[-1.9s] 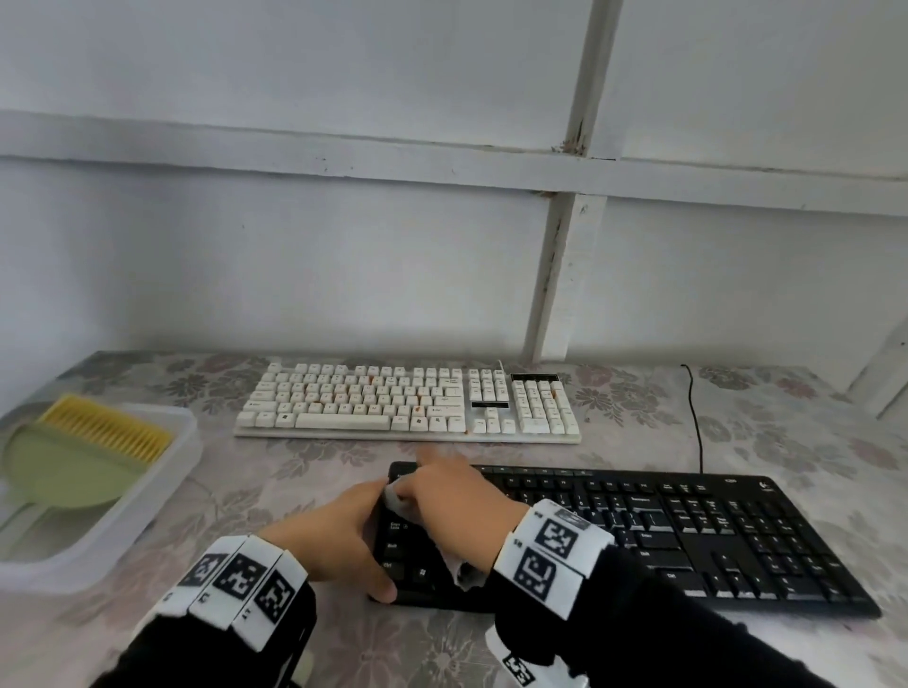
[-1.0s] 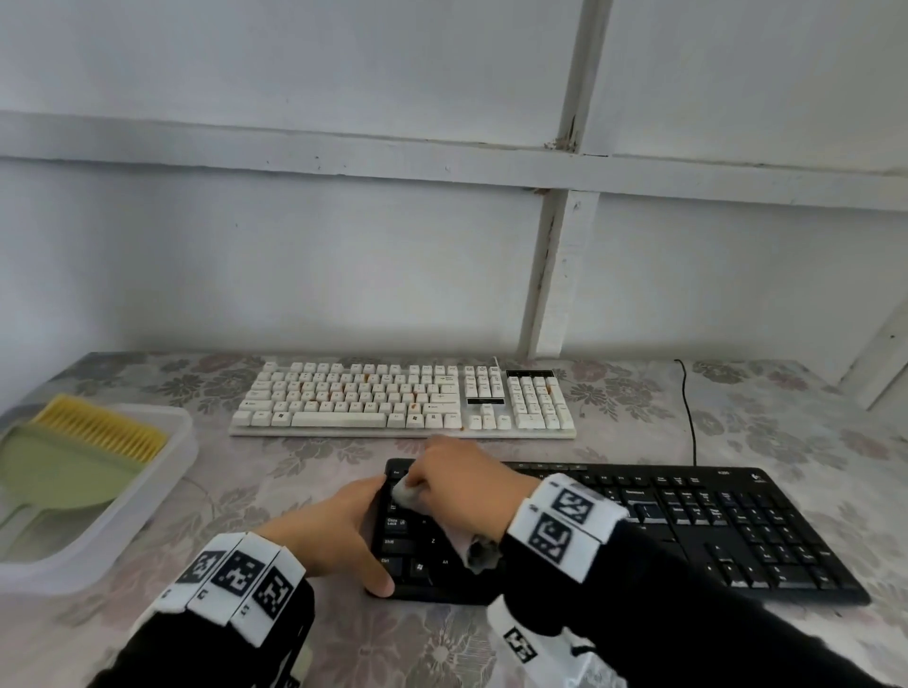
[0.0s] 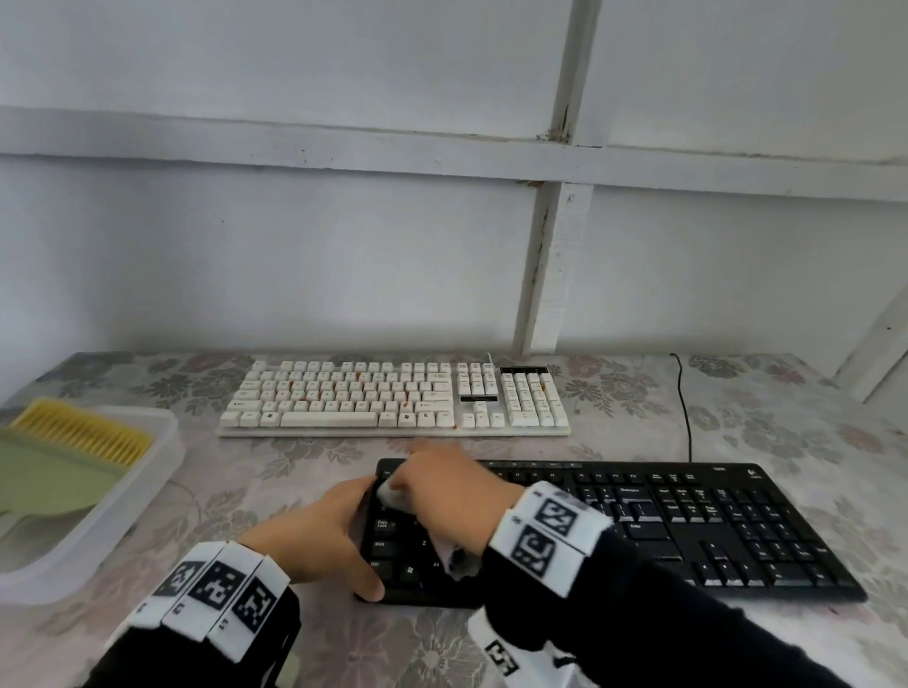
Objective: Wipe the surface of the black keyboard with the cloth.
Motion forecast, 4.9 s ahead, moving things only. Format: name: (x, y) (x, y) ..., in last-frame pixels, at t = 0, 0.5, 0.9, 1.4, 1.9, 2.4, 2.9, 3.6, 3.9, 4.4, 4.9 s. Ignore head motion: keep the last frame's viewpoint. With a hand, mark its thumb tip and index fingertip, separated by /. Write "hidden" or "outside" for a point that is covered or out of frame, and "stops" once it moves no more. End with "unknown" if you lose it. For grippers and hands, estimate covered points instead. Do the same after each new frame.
light grey cloth: (423, 522) (548, 525) (550, 526) (652, 515) (640, 526) (621, 530) (695, 528) (807, 522) (689, 525) (844, 541) (731, 529)
left hand: (380, 601)/(392, 489) (384, 596)/(398, 481) (379, 602)/(402, 484) (379, 602)/(395, 481) (379, 604)/(387, 479) (381, 598)/(396, 485) (374, 630)/(395, 483) (373, 593)/(394, 483) (376, 592)/(401, 485) (377, 608)/(390, 482) (375, 609)/(387, 481)
right hand: (395, 492)/(411, 508) (581, 505)/(556, 516) (567, 505)/(554, 517) (633, 480)/(651, 491) (652, 509)/(643, 512) (641, 509)/(620, 519) (685, 504)/(670, 501) (763, 482)/(805, 502) (691, 505)/(669, 508) (803, 495)/(840, 525) (714, 505)/(711, 512)

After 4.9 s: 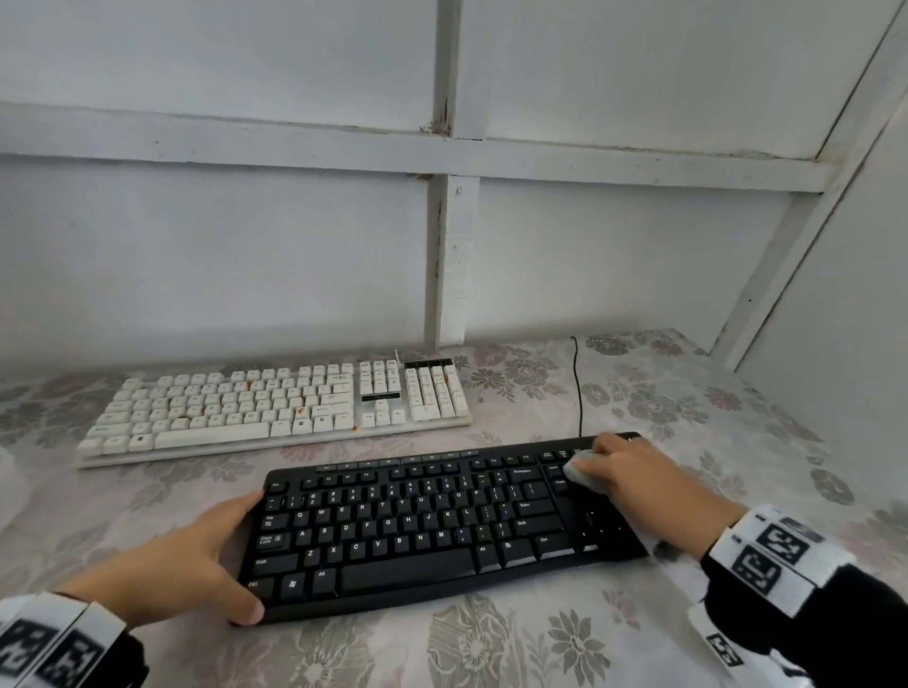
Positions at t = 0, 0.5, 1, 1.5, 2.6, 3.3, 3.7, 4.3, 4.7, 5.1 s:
light grey cloth: (610, 495) (640, 471) (290, 560) (386, 536) (289, 567) (437, 528) (537, 523) (490, 539) (595, 520) (684, 504)
left hand: (250, 633)/(278, 494) (255, 627)/(284, 494) (253, 631)/(294, 503) (255, 624)/(281, 492) (260, 611)/(287, 489) (261, 620)/(278, 488) (255, 623)/(281, 492) (253, 639)/(280, 494) (257, 625)/(280, 492) (253, 629)/(282, 490)
right hand: (595, 474)/(594, 482) (622, 441)/(638, 459) (276, 525)/(277, 536) (399, 512)/(388, 526) (268, 534)/(279, 540) (425, 495)/(427, 501) (554, 505)/(537, 508) (500, 514)/(486, 520) (610, 500)/(595, 491) (631, 469)/(661, 490)

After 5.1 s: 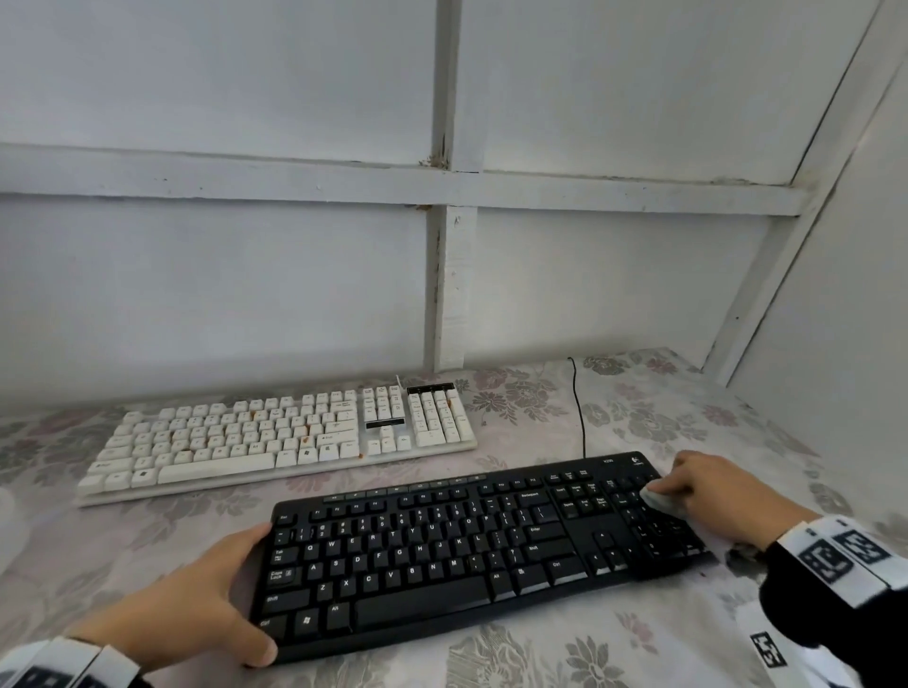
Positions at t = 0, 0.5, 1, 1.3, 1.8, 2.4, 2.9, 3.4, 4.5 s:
light grey cloth: (691, 523) (635, 540) (651, 517) (682, 527) (505, 549) (357, 601) (340, 589) (415, 588) (465, 582)
left hand: (268, 671)/(289, 522) outside/(289, 526) outside/(293, 527) outside/(289, 528) (269, 669)/(281, 521) (270, 665)/(293, 527) (262, 664)/(306, 548) (271, 671)/(294, 531) (270, 667)/(285, 522)
right hand: (637, 489)/(668, 509) (612, 504)/(627, 524) (605, 482)/(632, 511) (621, 486)/(652, 507) (473, 509)/(468, 527) (368, 564)/(352, 594) (301, 570)/(313, 595) (401, 555)/(417, 562) (412, 541)/(417, 550)

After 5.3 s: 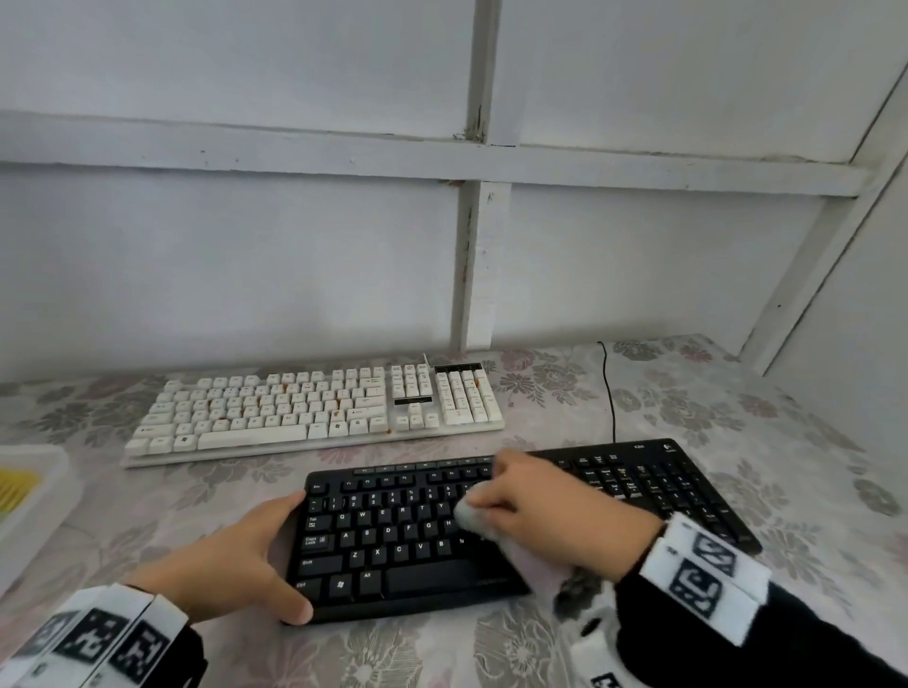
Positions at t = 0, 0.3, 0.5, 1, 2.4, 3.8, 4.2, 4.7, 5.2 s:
light grey cloth: (518, 553) (550, 562) (610, 554) (551, 561) (748, 540) (742, 532) (383, 592) (448, 592) (414, 575)
left hand: (307, 642)/(317, 493) (308, 640)/(315, 493) (309, 633)/(317, 494) (311, 630)/(328, 499) (302, 643)/(316, 494) (307, 641)/(320, 496) (301, 617)/(333, 511) (305, 630)/(319, 495) (307, 633)/(323, 501)
right hand: (466, 517)/(493, 536) (541, 536)/(548, 550) (597, 510)/(612, 523) (559, 548)/(554, 548) (696, 492)/(696, 509) (687, 487)/(667, 489) (329, 549)/(335, 558) (419, 554)/(440, 577) (345, 537)/(348, 544)

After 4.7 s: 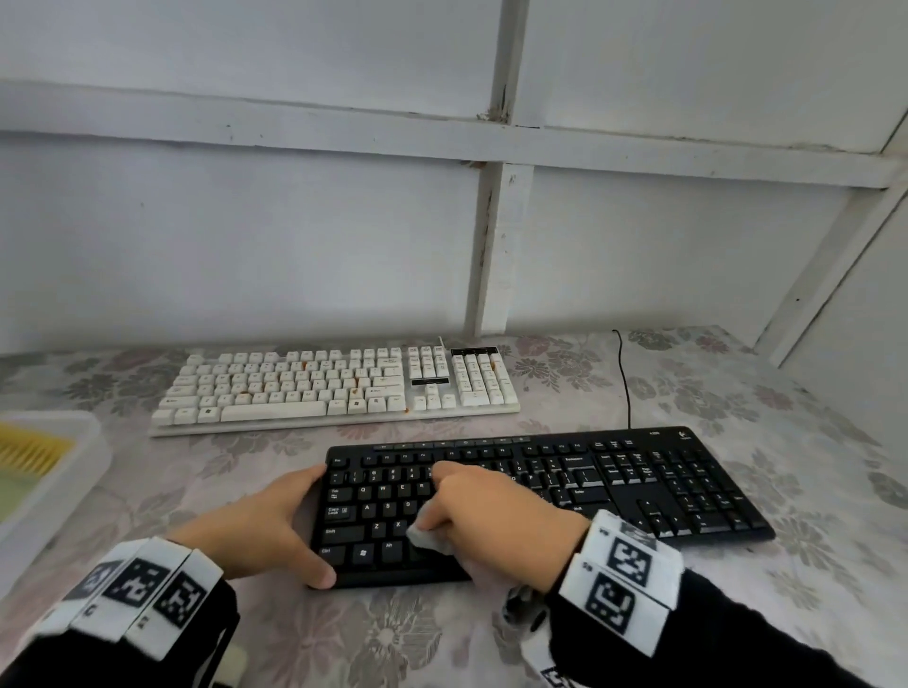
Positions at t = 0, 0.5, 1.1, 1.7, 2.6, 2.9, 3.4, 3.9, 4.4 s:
light grey cloth: (468, 563) (436, 546) (540, 557) (390, 581) (666, 561) (548, 558) (657, 548) (652, 557) (777, 540)
left hand: (330, 593)/(340, 469) (332, 596)/(344, 475) (331, 593)/(341, 467) (328, 592)/(347, 470) (333, 610)/(347, 466) (330, 617)/(345, 469) (332, 607)/(338, 465) (330, 606)/(342, 471) (325, 618)/(354, 479)
right hand: (440, 527)/(461, 549) (370, 507)/(372, 514) (500, 520)/(511, 535) (352, 532)/(365, 535) (620, 504)/(637, 523) (488, 514)/(488, 522) (605, 498)/(610, 510) (592, 504)/(632, 534) (725, 491)/(723, 500)

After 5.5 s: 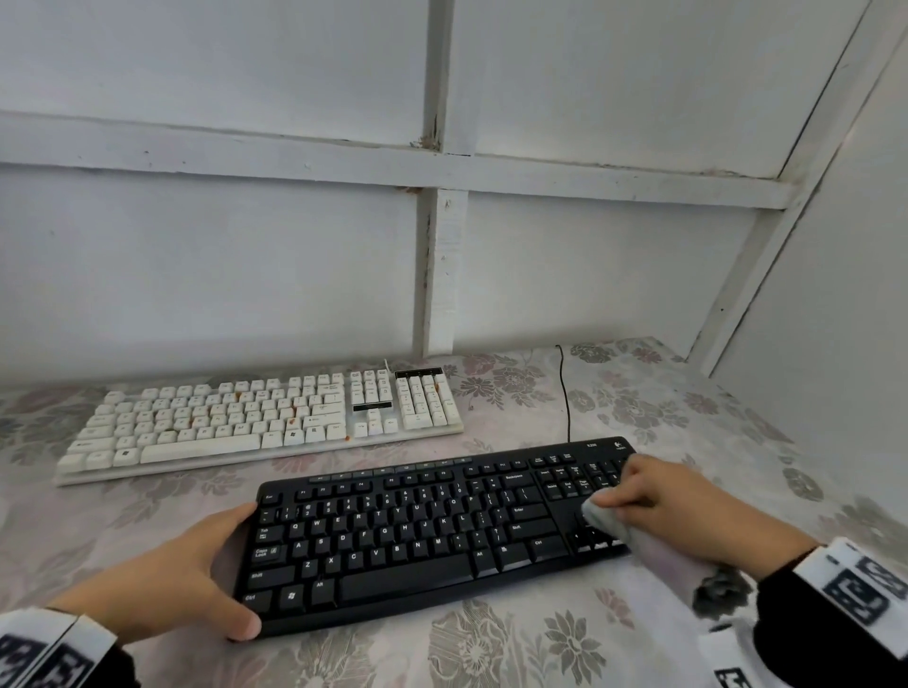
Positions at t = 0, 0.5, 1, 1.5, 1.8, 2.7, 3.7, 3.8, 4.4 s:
light grey cloth: (658, 555) (702, 541) (411, 610) (329, 640) (464, 617) (371, 640) (311, 648) (363, 642) (636, 596)
left hand: (253, 670)/(286, 517) (241, 671)/(280, 506) (250, 655)/(271, 503) (248, 648)/(279, 503) (244, 664)/(278, 505) (246, 647)/(276, 504) (239, 666)/(281, 507) (242, 655)/(280, 503) (242, 659)/(269, 501)
right hand: (587, 511)/(583, 521) (657, 504)/(636, 506) (340, 556)/(322, 549) (305, 591)/(307, 590) (423, 562)/(398, 565) (352, 594)/(343, 609) (310, 599)/(310, 614) (366, 605)/(353, 624) (589, 544)/(589, 556)

